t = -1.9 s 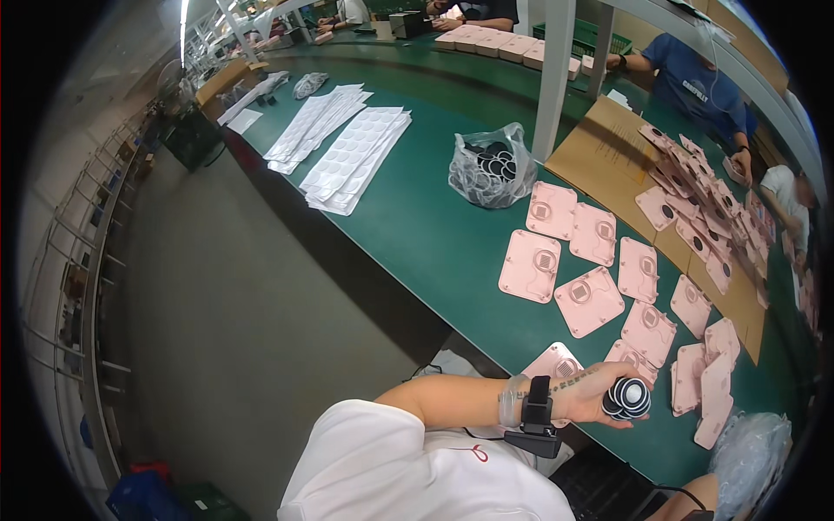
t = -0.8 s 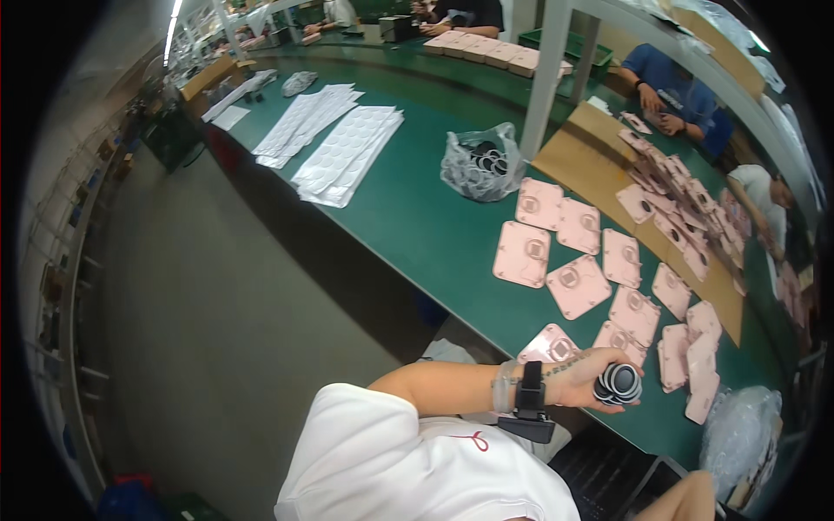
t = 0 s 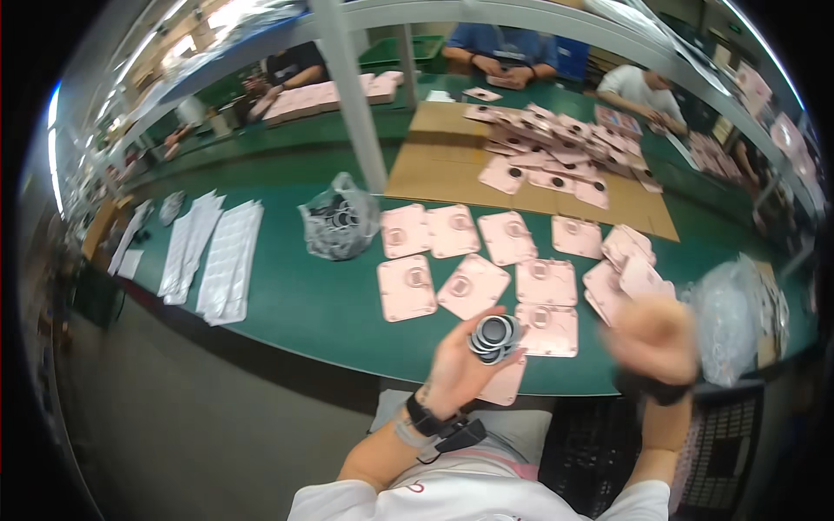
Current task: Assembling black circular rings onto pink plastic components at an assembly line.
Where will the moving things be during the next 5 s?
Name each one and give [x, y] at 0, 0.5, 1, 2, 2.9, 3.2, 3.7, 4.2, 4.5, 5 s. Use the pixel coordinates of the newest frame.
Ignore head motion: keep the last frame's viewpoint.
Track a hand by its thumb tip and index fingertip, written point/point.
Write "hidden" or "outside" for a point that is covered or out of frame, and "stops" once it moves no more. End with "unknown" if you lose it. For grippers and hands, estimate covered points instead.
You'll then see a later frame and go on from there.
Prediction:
stack of black discs with white rims: [494, 339] [514, 343] [524, 343] [519, 351] [519, 350] [519, 350] [513, 350] [511, 349] stops
black disc: hidden [522, 333] [530, 328] [527, 335] [541, 326] [543, 321] [531, 324] stops
left hand: [480, 321]/[507, 311] [499, 315]/[524, 312] [510, 316]/[532, 318] [525, 342]/[528, 325] [533, 338]/[536, 339] [533, 339]/[537, 340] [527, 341]/[530, 338] [527, 343]/[528, 340] [526, 340]/[527, 337] [526, 337]/[526, 332]
right hand: [631, 378]/[625, 372] [528, 338]/[528, 314] [541, 321]/[536, 312] [536, 336]/[525, 322] [543, 331]/[549, 320] [546, 325]/[553, 313] [541, 332]/[542, 324] [539, 337]/[542, 327] [537, 337]/[541, 324] [540, 331]/[543, 318]

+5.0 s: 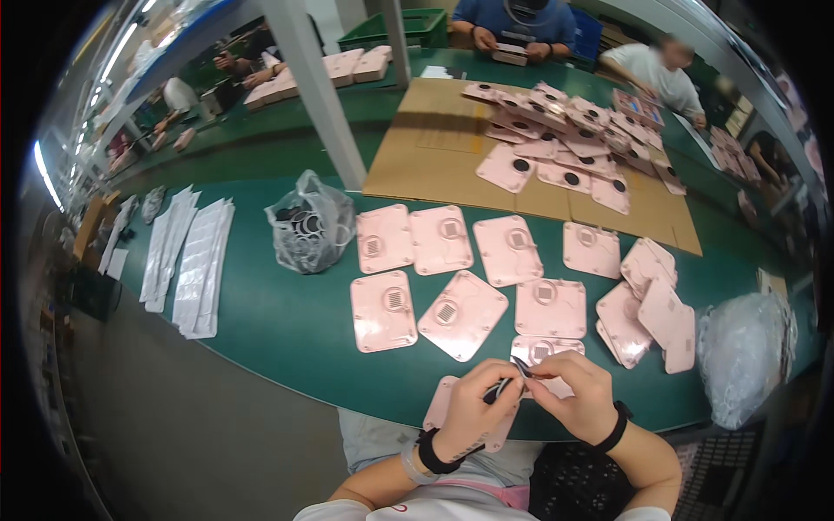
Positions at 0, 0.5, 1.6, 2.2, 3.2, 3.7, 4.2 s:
stack of black discs with white rims: [500, 389] [497, 390] [490, 412] hidden hidden hidden [457, 431]
pink plastic plate: [459, 410] [459, 410] [459, 410] [471, 418] [470, 416] [455, 409] [449, 395]
black disc: [521, 367] [519, 363] [521, 387] [471, 401] [469, 396] [454, 397] [450, 388]
left hand: [521, 384]/[521, 377] [519, 380]/[517, 375] [505, 398]/[511, 399] [440, 453]/[452, 422] [443, 450]/[456, 415] [440, 433]/[452, 406] [442, 387]/[485, 409]
right hand: [538, 382]/[544, 368] [536, 379]/[540, 367] [529, 408]/[531, 389] [481, 403]/[483, 392] [484, 403]/[479, 375] [503, 434]/[477, 403] [483, 436]/[479, 418]

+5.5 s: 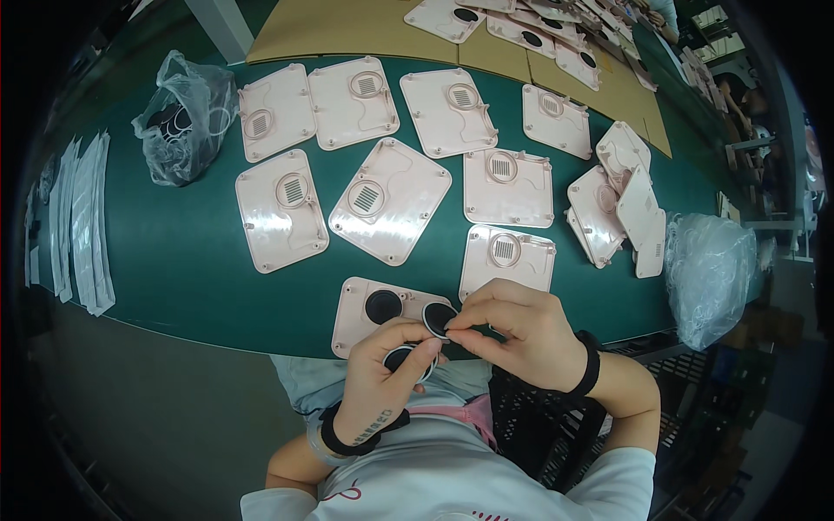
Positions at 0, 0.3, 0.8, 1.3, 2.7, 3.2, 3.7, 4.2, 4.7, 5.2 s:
stack of black discs with white rims: [408, 362] [409, 361] [410, 357] [413, 357] hidden hidden hidden hidden [467, 329] [467, 345]
black disc: [440, 319] [442, 318] [441, 316] [436, 319] [521, 259] [504, 262] [499, 264] [500, 261] stops
left hand: [435, 343]/[440, 339] [436, 342]/[441, 338] [434, 338]/[438, 337] [437, 339]/[435, 335] [466, 342]/[475, 307] [468, 339]/[476, 299] [467, 339]/[476, 302] [466, 339]/[475, 302] [466, 272]/[490, 305] [438, 261]/[497, 322]
right hand: [460, 340]/[457, 325] [461, 341]/[457, 326] [458, 344]/[457, 328] [459, 339]/[460, 321] [530, 275]/[531, 253] [514, 266]/[512, 251] [507, 269]/[505, 248] [522, 277]/[512, 248] [517, 288]/[510, 263] [497, 355]/[490, 340]

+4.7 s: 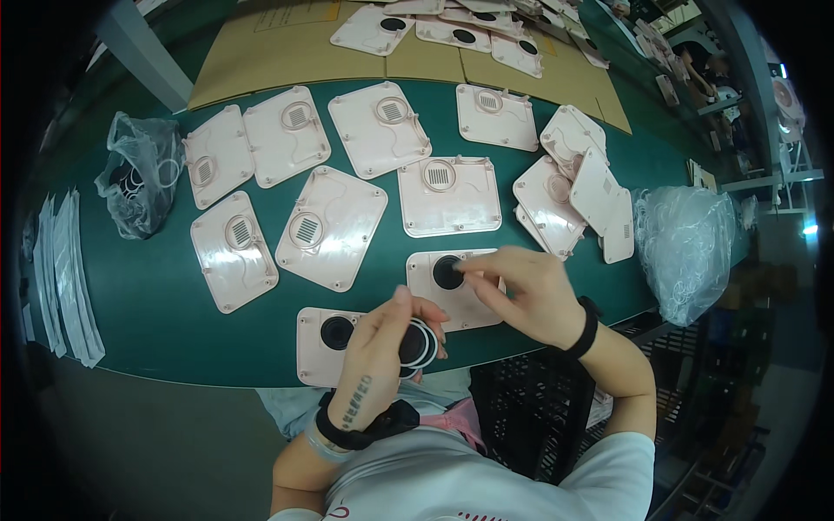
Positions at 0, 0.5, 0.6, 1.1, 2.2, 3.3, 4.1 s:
stack of black discs with white rims: [416, 346] [418, 363] [418, 362] [431, 341] [367, 327] [379, 331] [378, 335]
black disc: hidden [417, 359] [416, 357] [437, 307] [392, 297] [395, 291] [401, 291]
left hand: [405, 291]/[439, 319] [373, 285]/[450, 335] [373, 284]/[453, 331] [465, 335]/[464, 315] [403, 311]/[404, 307] [406, 312]/[400, 303] [401, 314]/[398, 304]
right hand: [467, 298]/[454, 273] [448, 370]/[438, 356] [446, 367]/[438, 353] [457, 293]/[458, 289] [426, 301]/[423, 285] [423, 313]/[423, 289] [433, 298]/[434, 279]

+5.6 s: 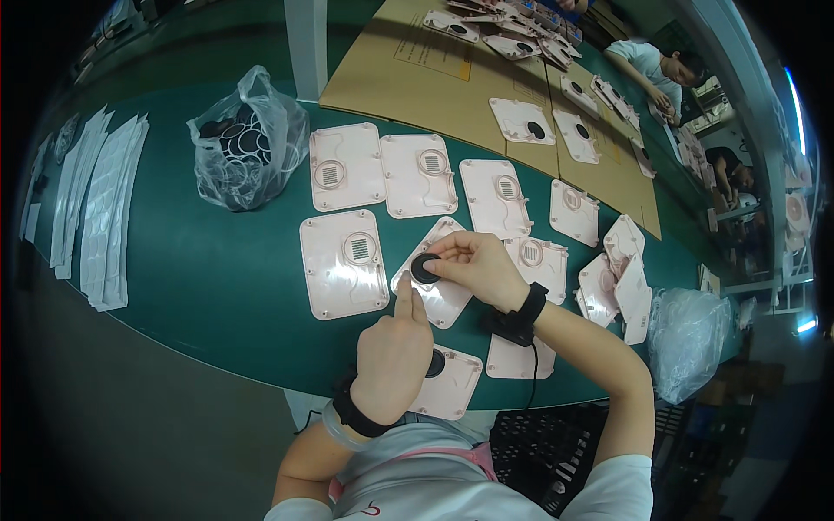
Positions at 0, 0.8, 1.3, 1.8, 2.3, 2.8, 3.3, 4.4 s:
stack of black discs with white rims: hidden hidden hidden [401, 325] [490, 352] [495, 330] stops
black disc: hidden hidden hidden hidden [501, 339] [540, 304] [541, 311] [533, 308]
left hand: [405, 332]/[406, 292] [402, 329]/[408, 293] [393, 311]/[400, 273] [421, 287]/[424, 284] [515, 276]/[515, 345] [530, 310]/[527, 323] [535, 324]/[531, 326] [525, 325]/[523, 320]
right hand: [429, 267]/[430, 258] [439, 298]/[417, 254] [442, 305]/[422, 254] [471, 282]/[451, 247] [518, 356]/[525, 337] [549, 332]/[556, 322] [548, 331]/[556, 318] [541, 330]/[553, 318]

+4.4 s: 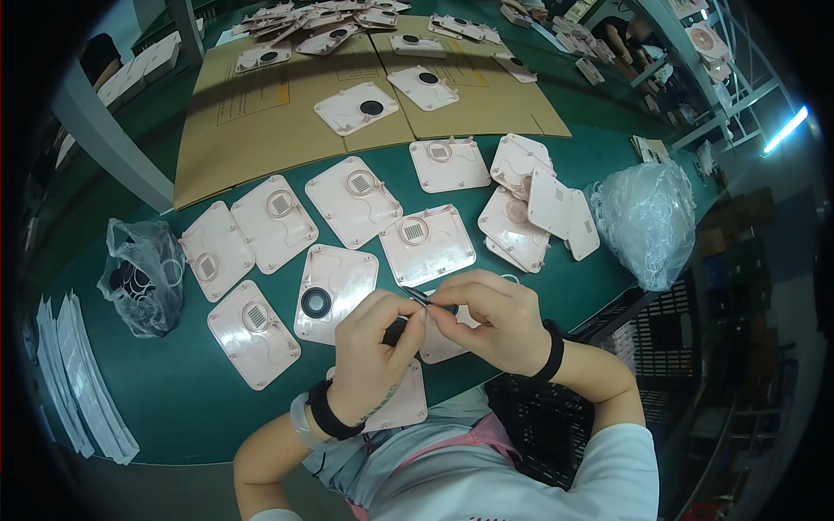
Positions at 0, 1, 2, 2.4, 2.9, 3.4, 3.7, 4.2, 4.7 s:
black disc: [417, 296] [416, 291] [439, 281] [418, 229] [416, 229] [416, 229] [415, 230] [416, 228] [404, 232]
left hand: [419, 315]/[415, 312] [419, 314]/[413, 313] [428, 309]/[431, 304] [413, 350]/[412, 295] [415, 354]/[412, 296] [412, 354]/[412, 299] [411, 354]/[412, 301] [405, 282]/[421, 299] [345, 258]/[406, 287]
right hand: [438, 312]/[438, 298] [441, 313]/[444, 295] [453, 291]/[457, 268] [429, 229]/[430, 225] [425, 229]/[427, 223] [429, 232]/[430, 205] [453, 261]/[431, 214] [448, 260]/[417, 216] [412, 333]/[403, 315]

